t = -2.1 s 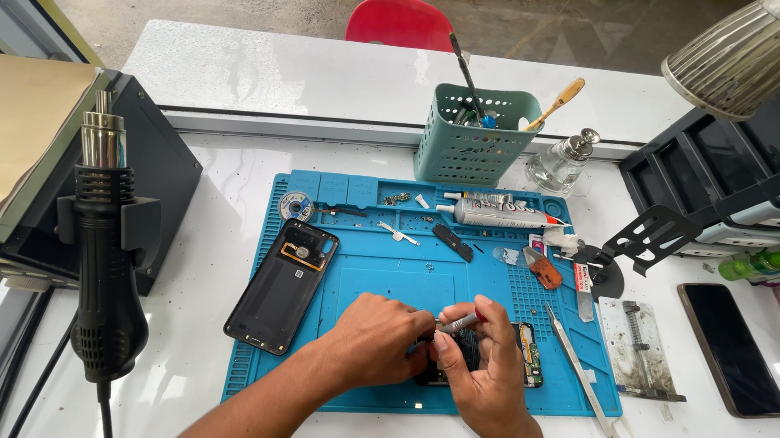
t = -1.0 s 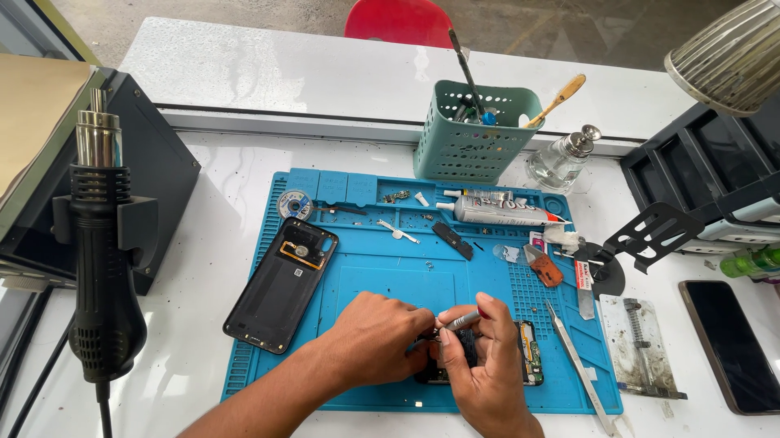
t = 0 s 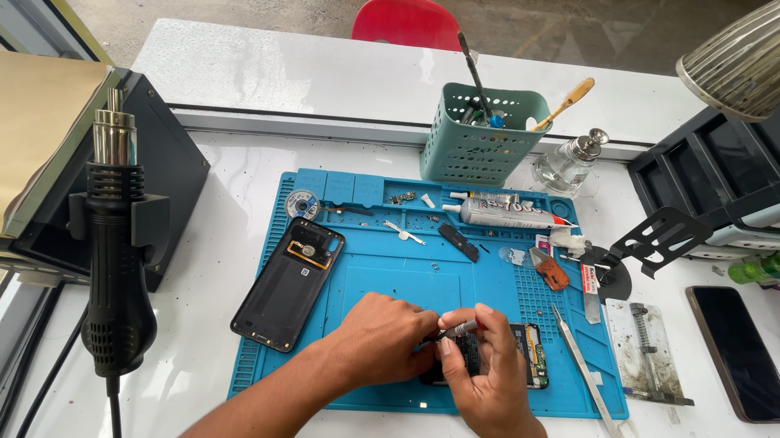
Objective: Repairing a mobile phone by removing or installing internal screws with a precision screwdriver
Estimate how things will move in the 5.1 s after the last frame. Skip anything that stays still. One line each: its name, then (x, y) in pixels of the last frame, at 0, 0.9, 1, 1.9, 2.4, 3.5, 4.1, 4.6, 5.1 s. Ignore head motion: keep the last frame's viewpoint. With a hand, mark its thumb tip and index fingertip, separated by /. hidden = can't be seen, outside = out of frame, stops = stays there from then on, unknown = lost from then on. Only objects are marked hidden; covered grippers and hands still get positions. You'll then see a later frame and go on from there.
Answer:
silver precision screwdriver with red cap: (458, 330) (468, 325) (466, 327) (482, 321) (480, 318) stops
left hand: (435, 348)/(421, 339) (432, 350)/(422, 341) (433, 351)/(422, 340) (427, 348)/(421, 335) (405, 303)/(403, 306) (404, 288)/(400, 292) (429, 266)/(428, 269) (411, 276)/(408, 282) (408, 288)/(425, 256)
right hand: (450, 345)/(477, 303) (452, 342)/(485, 299) (453, 342)/(484, 301) (463, 340)/(506, 298) (466, 332)/(505, 301) (464, 327)/(503, 300) (457, 330)/(492, 302) (459, 329)/(498, 299) (461, 329)/(499, 300)

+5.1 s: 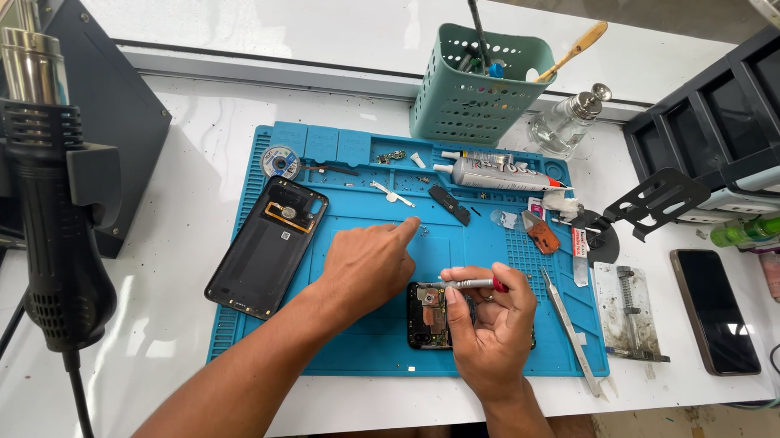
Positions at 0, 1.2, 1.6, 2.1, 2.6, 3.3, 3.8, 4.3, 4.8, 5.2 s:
silver precision screwdriver with red cap: (470, 283) (472, 279) (471, 276) (456, 277) (457, 274) (462, 274) (457, 278) (462, 276) (471, 277) (469, 276)
left hand: (397, 253)/(414, 220) (406, 265)/(401, 259) (406, 266)/(401, 260) (405, 267)/(400, 259) (409, 270)/(404, 261) (422, 291)/(413, 284) (417, 289)/(409, 288) (413, 294)/(414, 284) (410, 286)/(407, 279) (413, 286)/(412, 280)
right hand: (453, 295)/(495, 266) (456, 287)/(498, 260) (455, 285)/(494, 257) (438, 285)/(474, 257) (435, 289)/(478, 251) (449, 289)/(482, 250) (437, 293)/(480, 257) (451, 287)/(481, 253) (458, 289)/(497, 253) (459, 287)/(498, 253)

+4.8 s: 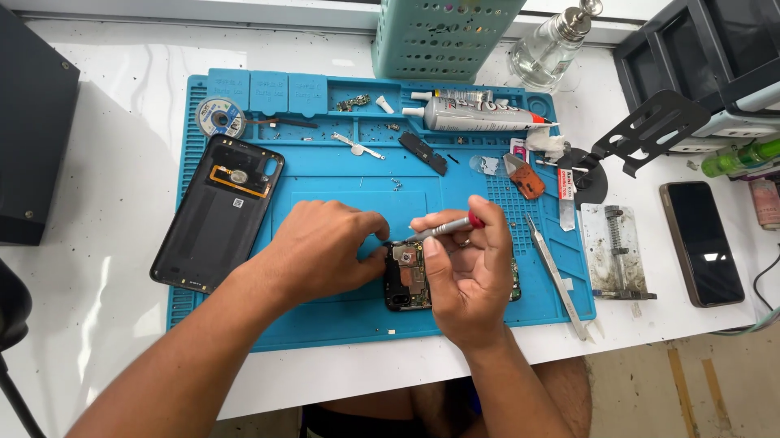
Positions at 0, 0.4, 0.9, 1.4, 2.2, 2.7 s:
silver precision screwdriver with red cap: (444, 229) (442, 227) (443, 228) (445, 229) (460, 235) (483, 241)
left hand: (381, 244)/(378, 236) (384, 244)/(383, 238) (382, 244)/(383, 240) (383, 244)/(385, 237) (391, 240)/(382, 242) (394, 193)/(404, 187)
right hand: (431, 243)/(471, 200) (432, 241)/(472, 199) (432, 240)/(474, 202) (432, 244)/(475, 204) (440, 246)/(495, 211) (462, 251)/(524, 223)

